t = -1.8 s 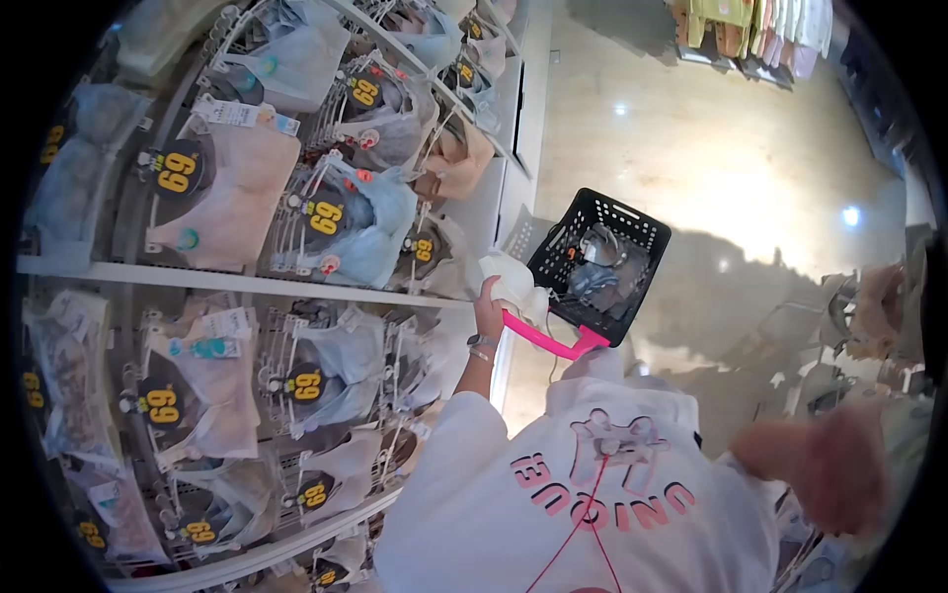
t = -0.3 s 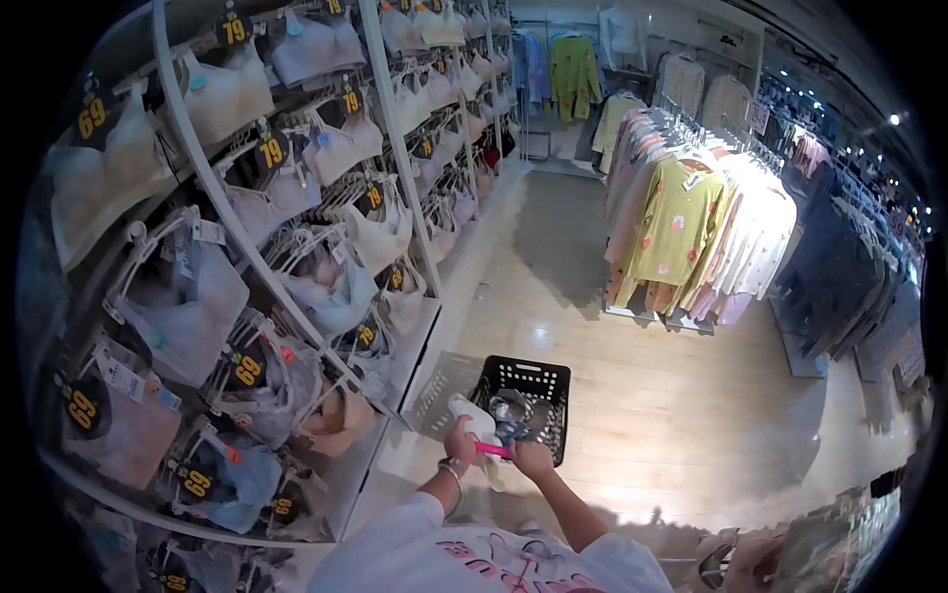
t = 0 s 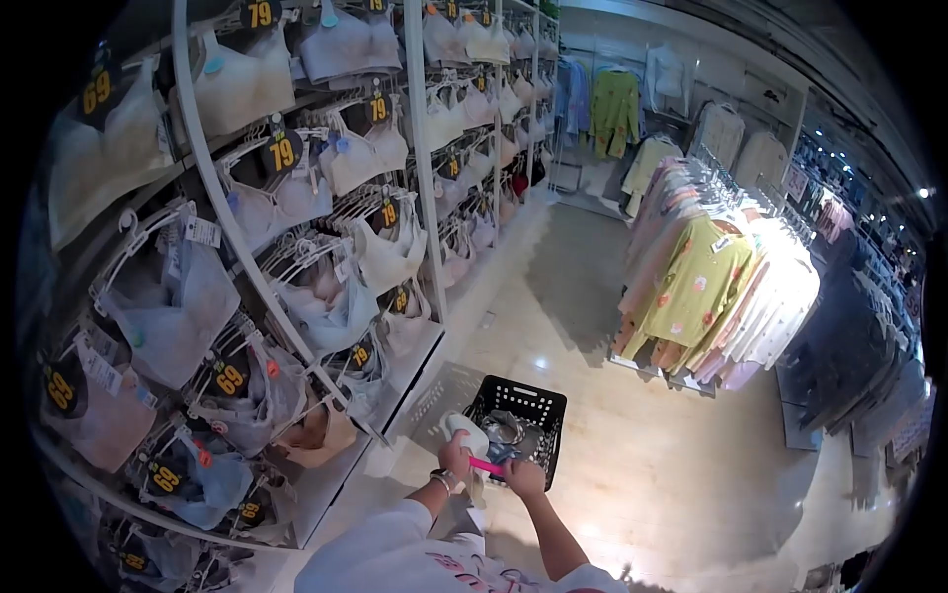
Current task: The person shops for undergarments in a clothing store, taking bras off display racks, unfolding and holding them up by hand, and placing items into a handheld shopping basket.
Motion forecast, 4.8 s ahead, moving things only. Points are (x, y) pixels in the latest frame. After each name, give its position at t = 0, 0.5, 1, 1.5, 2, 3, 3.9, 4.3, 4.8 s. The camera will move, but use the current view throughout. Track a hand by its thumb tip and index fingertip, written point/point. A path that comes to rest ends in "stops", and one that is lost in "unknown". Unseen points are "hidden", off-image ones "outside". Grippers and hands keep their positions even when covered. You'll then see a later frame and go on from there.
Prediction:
black shopping basket with pink handle: (514, 431) (511, 369) (522, 325) (545, 295) (539, 269) (543, 237) (545, 221) stops
white bra with wide straps: (467, 436) (484, 373) (501, 325) (516, 297) (519, 275) (521, 243) (533, 211) (531, 218) (536, 202)
left hand: (462, 447)/(467, 434) (489, 386)/(490, 374) (506, 338)/(506, 326) (516, 305)/(518, 297) (519, 285)/(521, 276) (519, 252)/(521, 245) (515, 204)/(515, 205) (505, 207)/(511, 208) (501, 188)/(514, 191)
right hand: (507, 460)/(514, 471) (528, 395)/(532, 405) (543, 345)/(546, 352) (547, 307)/(550, 316) (549, 285)/(553, 293) (546, 254)/(550, 263) (545, 234)/(534, 245) (518, 224)/(511, 236) (526, 229)/(517, 235)

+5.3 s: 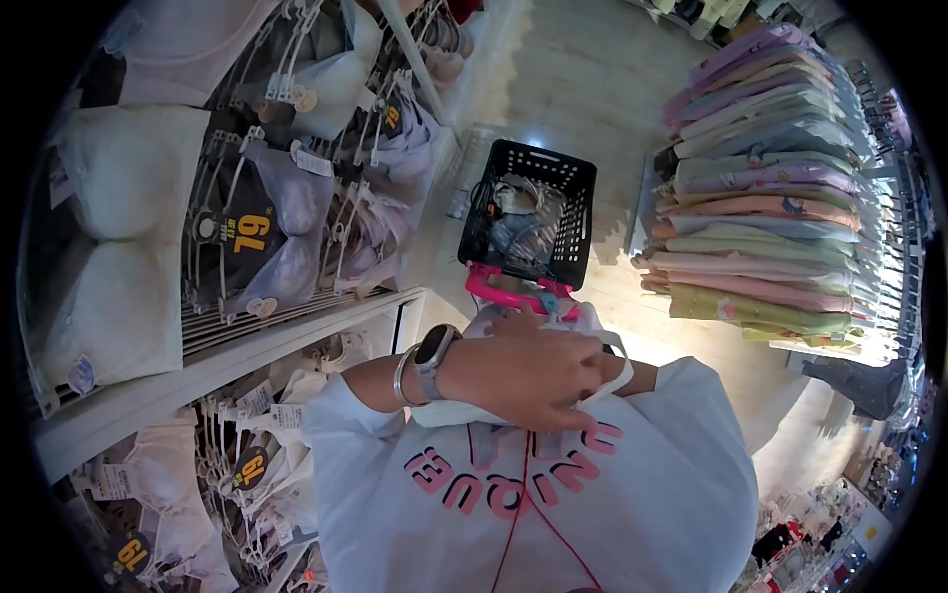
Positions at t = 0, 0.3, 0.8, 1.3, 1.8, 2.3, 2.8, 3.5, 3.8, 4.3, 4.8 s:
white bra with wide straps: (489, 403) (493, 348) (515, 293) (456, 257) (408, 304) (290, 425) (200, 455) (161, 407) (256, 416) (289, 361) (331, 356)
white plastic hanger: hidden hidden hidden hidden hidden hidden hidden hidden (119, 212) (237, 212) (271, 207)
left hand: (574, 427)/(578, 395) (544, 441)/(569, 413) (450, 418)/(452, 406) (322, 368)/(343, 350) (283, 338)/(277, 324) (172, 459)/(160, 459) unknown
right hand: (499, 348)/(498, 340) (504, 335)/(501, 330) (578, 216)/(578, 209) (616, 174)/(608, 165) (582, 204)/(556, 175) (400, 118)/(379, 105) (201, 129)/(179, 121) (257, 98)/(227, 90) (206, 126)/(213, 88) (333, 64)/(338, 54) (484, 132)/(416, 100)

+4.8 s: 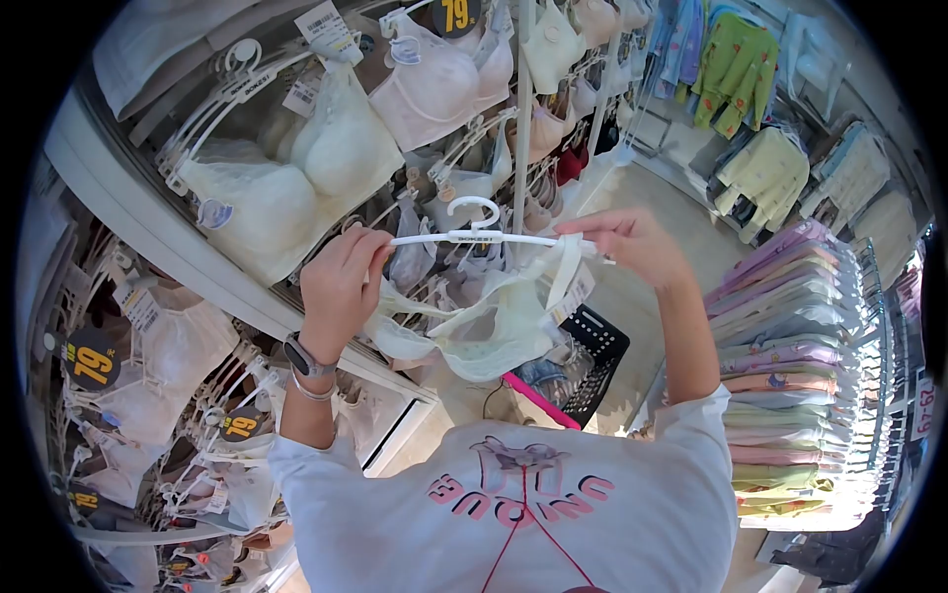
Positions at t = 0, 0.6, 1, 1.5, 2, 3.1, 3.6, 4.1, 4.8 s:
white bra with wide straps: (467, 323) (480, 325) (479, 335) (501, 333) (523, 331) (513, 367) (516, 360) (520, 363) (518, 368)
white plastic hanger: (474, 237) (487, 253) (504, 262) (510, 274) (520, 279) (507, 349) (502, 356) (504, 362) (499, 384)
left hand: (385, 249)/(384, 239) (399, 262)/(400, 254) (431, 283)/(431, 275) (448, 295)/(448, 290) (464, 298)/(463, 292) (456, 358)/(464, 341) (473, 327)/(475, 317) (472, 341)/(481, 338) (457, 395)/(458, 385)
right hand: (590, 250)/(564, 228) (568, 306)/(552, 244) (525, 284)/(526, 257) (571, 272)/(563, 273) (584, 276)/(582, 286) (541, 372)/(547, 367) (540, 381)/(545, 373) (546, 381)/(549, 373) (549, 396)/(551, 387)

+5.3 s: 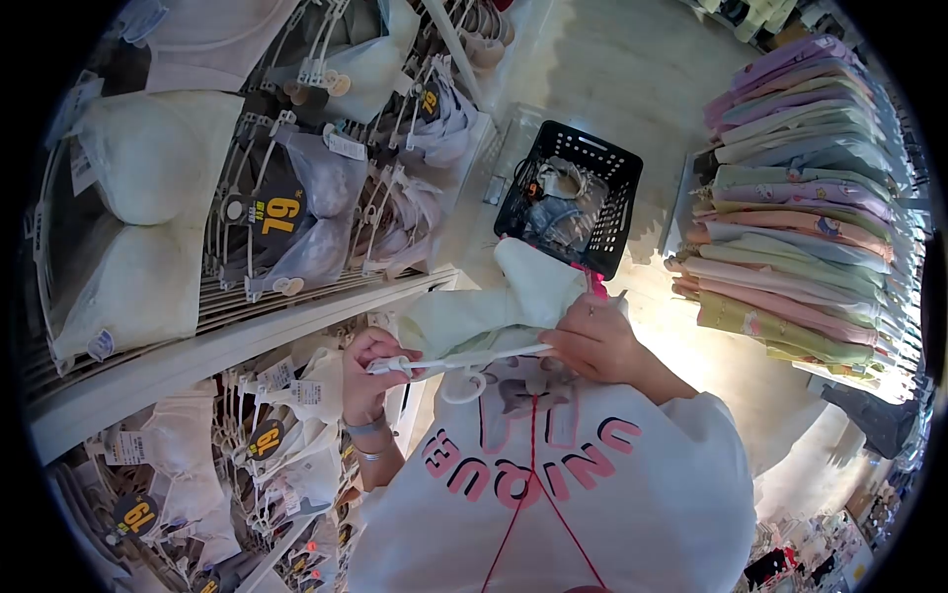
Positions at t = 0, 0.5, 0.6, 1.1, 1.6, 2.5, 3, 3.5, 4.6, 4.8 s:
white bra with wide straps: (496, 304) (483, 297) (484, 293) (503, 286) (511, 292) (517, 293) (494, 296) (484, 298) (191, 183) (162, 183)
white plastic hanger: (467, 359) (456, 316) (455, 315) (461, 308) (460, 322) (464, 303) (452, 294) (457, 290) (59, 174) hidden
left hand: (408, 379)/(395, 354) (390, 334)/(397, 327) (389, 323)/(404, 323) (413, 300)/(414, 292) (409, 296)/(419, 291) (411, 301)/(425, 301) (391, 298)/(405, 303) (388, 294)/(400, 294) (66, 353)/(73, 330) (50, 354)/(55, 332)
right hand: (556, 352)/(551, 336) (540, 331)/(535, 314) (538, 327)/(534, 310) (531, 328)/(527, 311) (535, 334)/(527, 320) (539, 319)/(536, 305) (534, 307)/(534, 294) (536, 297)/(535, 286) unknown

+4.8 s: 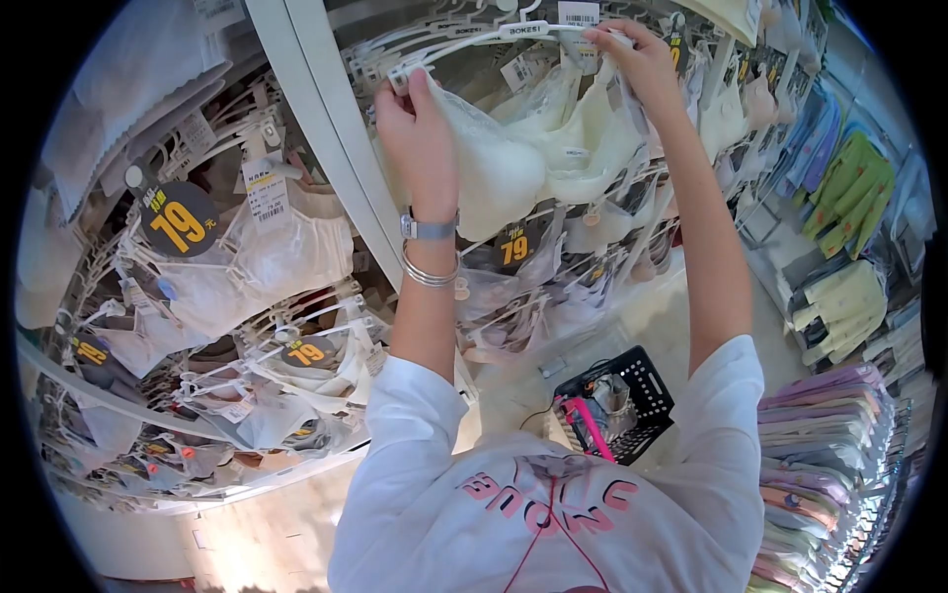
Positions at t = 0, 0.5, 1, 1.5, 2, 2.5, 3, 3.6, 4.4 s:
black shopping basket with pink handle: (613, 405) (613, 405) (613, 405) (629, 404) (607, 418) (618, 411) (650, 393) (677, 412) (677, 412)
white plastic hanger: (521, 30) (503, 41) (490, 37) stops
cream padded bra: (613, 392) (613, 392) (613, 392) (613, 392) (612, 396) (624, 389) (679, 393) (640, 390) (600, 359)
left hand: (416, 73)/(424, 77) (412, 96)/(397, 90) (606, 365)/(603, 331) (608, 412)/(596, 416) (520, 455)/(513, 453) (529, 455)/(525, 449) (582, 437)/(571, 439) (639, 386)/(644, 385) (621, 352)/(621, 343)
right hand: (594, 36)/(592, 34) (570, 45)/(576, 36) (680, 364)/(690, 356) (622, 448)/(630, 444) (607, 415)/(615, 408) (631, 399)/(633, 393) (696, 422)/(698, 412) (649, 421)/(652, 410) (646, 407)/(631, 399)

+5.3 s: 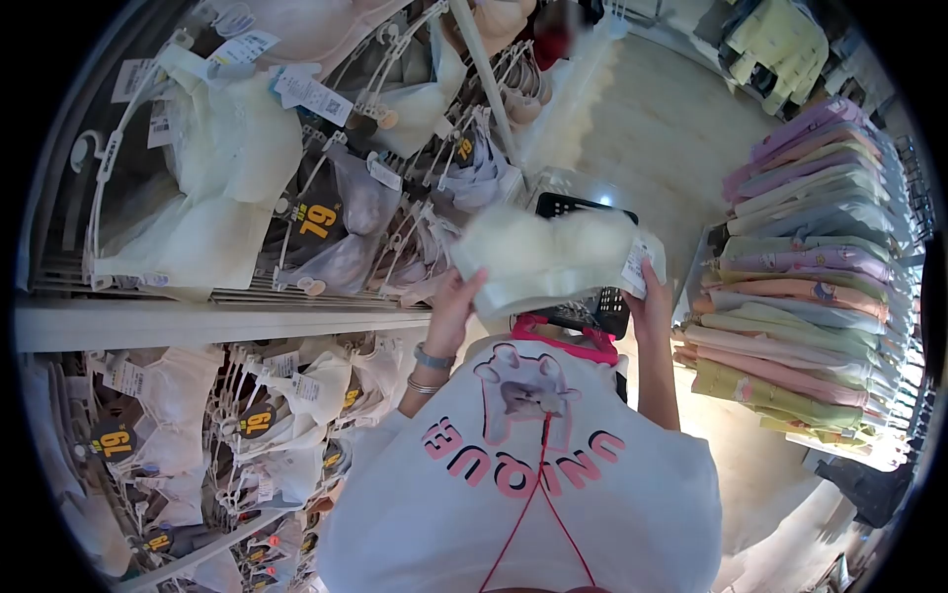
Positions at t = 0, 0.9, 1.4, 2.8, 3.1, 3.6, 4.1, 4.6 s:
cream padded bra: (548, 255) (576, 309) (585, 271) hidden hidden hidden hidden hidden
left hand: (482, 273)/(483, 268) (547, 322)/(548, 305) (594, 292)/(595, 282) unknown
right hand: (645, 263)/(636, 257) (643, 312)/(632, 318) (602, 327)/(598, 332) (704, 310)/(700, 284) unknown

